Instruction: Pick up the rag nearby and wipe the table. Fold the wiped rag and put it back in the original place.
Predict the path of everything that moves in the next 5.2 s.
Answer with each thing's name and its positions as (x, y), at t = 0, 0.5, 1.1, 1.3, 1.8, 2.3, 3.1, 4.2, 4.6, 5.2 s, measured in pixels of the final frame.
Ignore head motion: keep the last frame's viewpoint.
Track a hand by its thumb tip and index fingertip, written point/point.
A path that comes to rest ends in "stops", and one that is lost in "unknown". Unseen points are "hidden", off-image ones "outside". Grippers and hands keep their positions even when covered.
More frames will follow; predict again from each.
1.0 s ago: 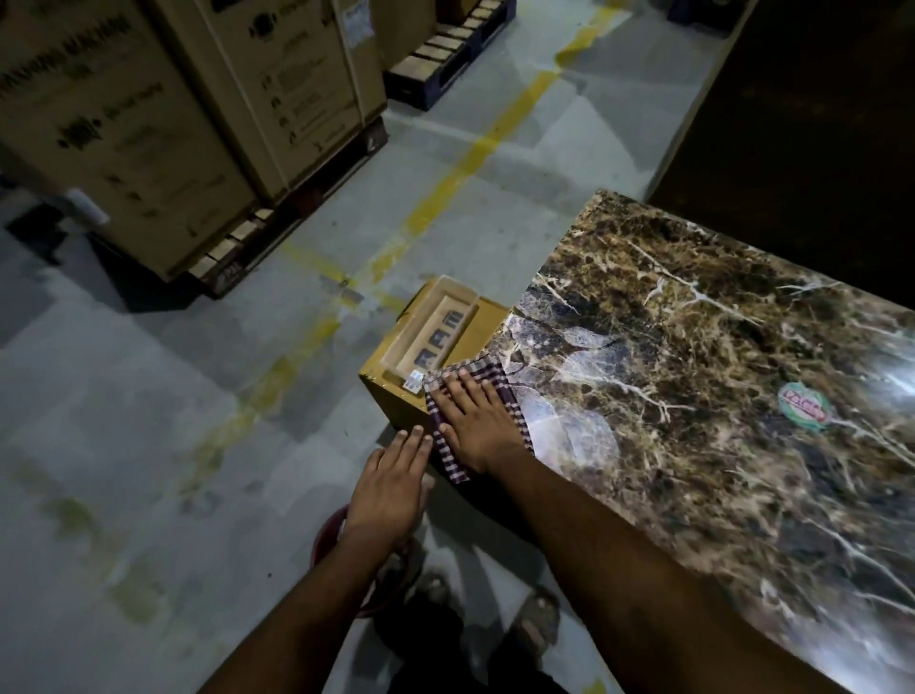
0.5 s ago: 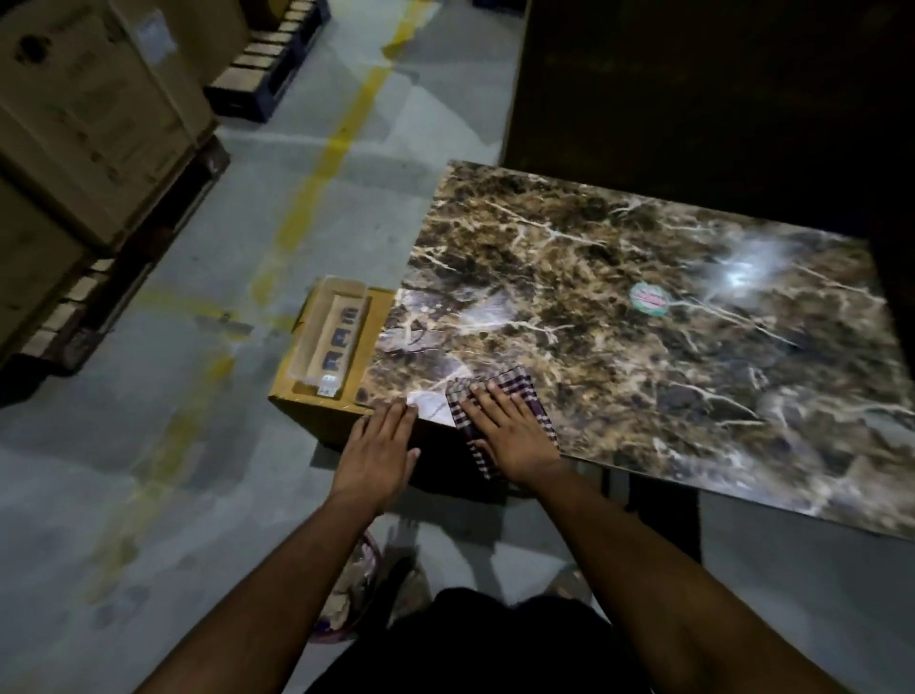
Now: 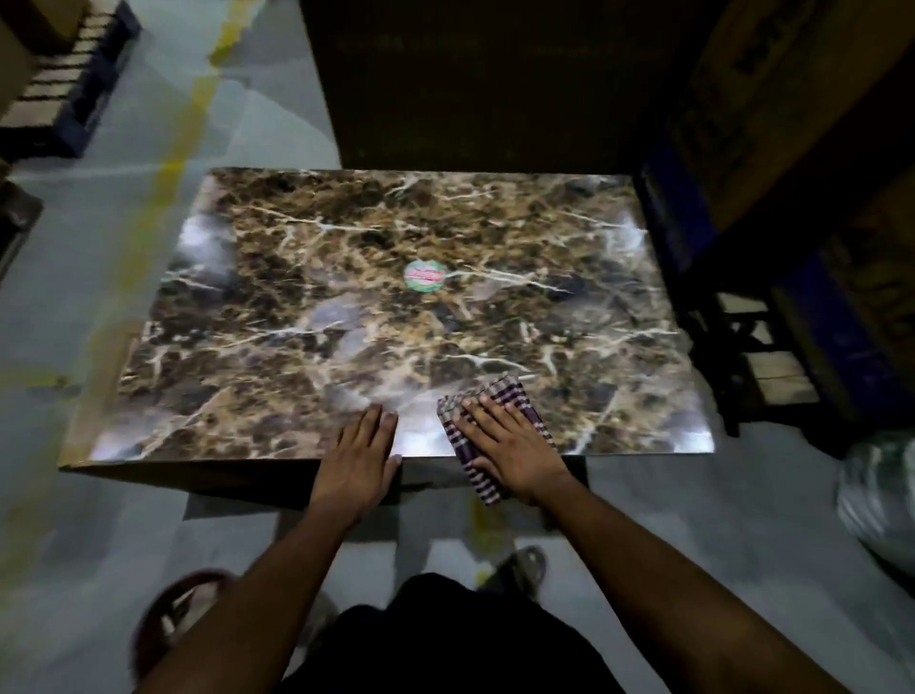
purple and white checkered rag: (495, 435) (687, 414) (638, 363) (570, 344) (554, 338) (614, 281) (498, 334) (473, 328) (467, 191) (479, 116)
left hand: (397, 455)/(388, 420) (520, 427)/(510, 399) (482, 409)/(479, 378) (440, 400)/(443, 370) (418, 357)/(424, 328) (497, 317)/(498, 289) (453, 324)/(448, 322) (447, 313)/(458, 301) (430, 157)/(445, 161) (431, 58)/(467, 34)
right hand: (477, 462)/(463, 420) (667, 402)/(669, 372) (614, 352)/(618, 323) (546, 338)/(549, 309) (528, 323)/(545, 304) (590, 272)/(601, 246) (473, 343)/(462, 313) (480, 317)/(485, 317) (490, 178)/(495, 158) (493, 86)/(482, 52)

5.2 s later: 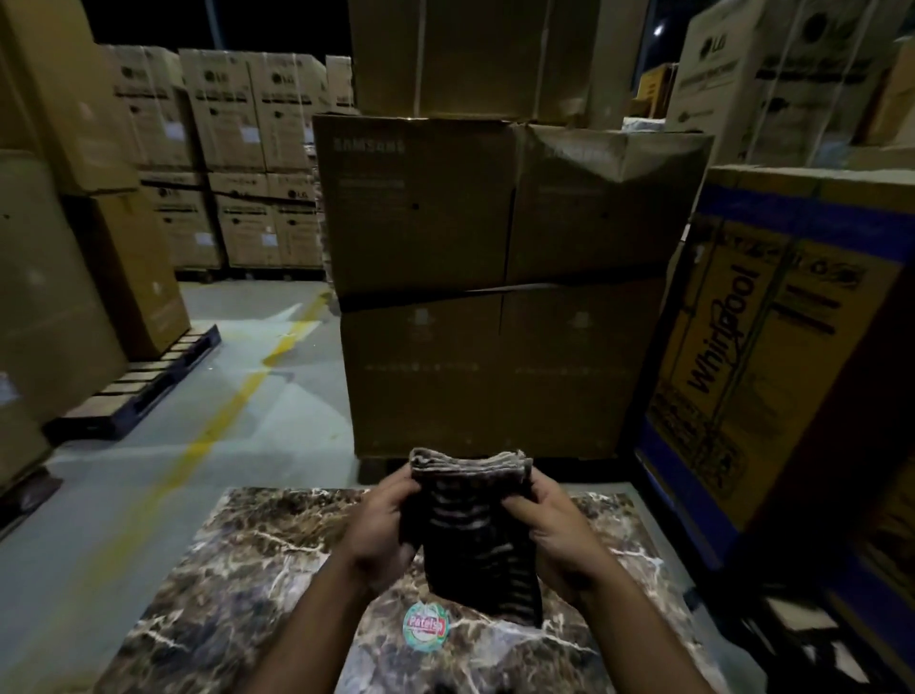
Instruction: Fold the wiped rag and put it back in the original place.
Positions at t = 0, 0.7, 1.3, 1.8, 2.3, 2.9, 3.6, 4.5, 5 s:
purple and white checkered rag: (476, 532) (481, 554) (480, 577) (487, 578) outside outside outside outside outside
left hand: (434, 486)/(464, 473) (460, 489)/(467, 470) (497, 555)/(472, 493) (511, 625)/(503, 547) outside/(303, 639) outside outside outside outside
right hand: (488, 502)/(477, 474) (462, 504)/(459, 477) (480, 513)/(479, 490) (472, 512)/(483, 497) outside/(314, 646) outside/(114, 660) outside outside outside

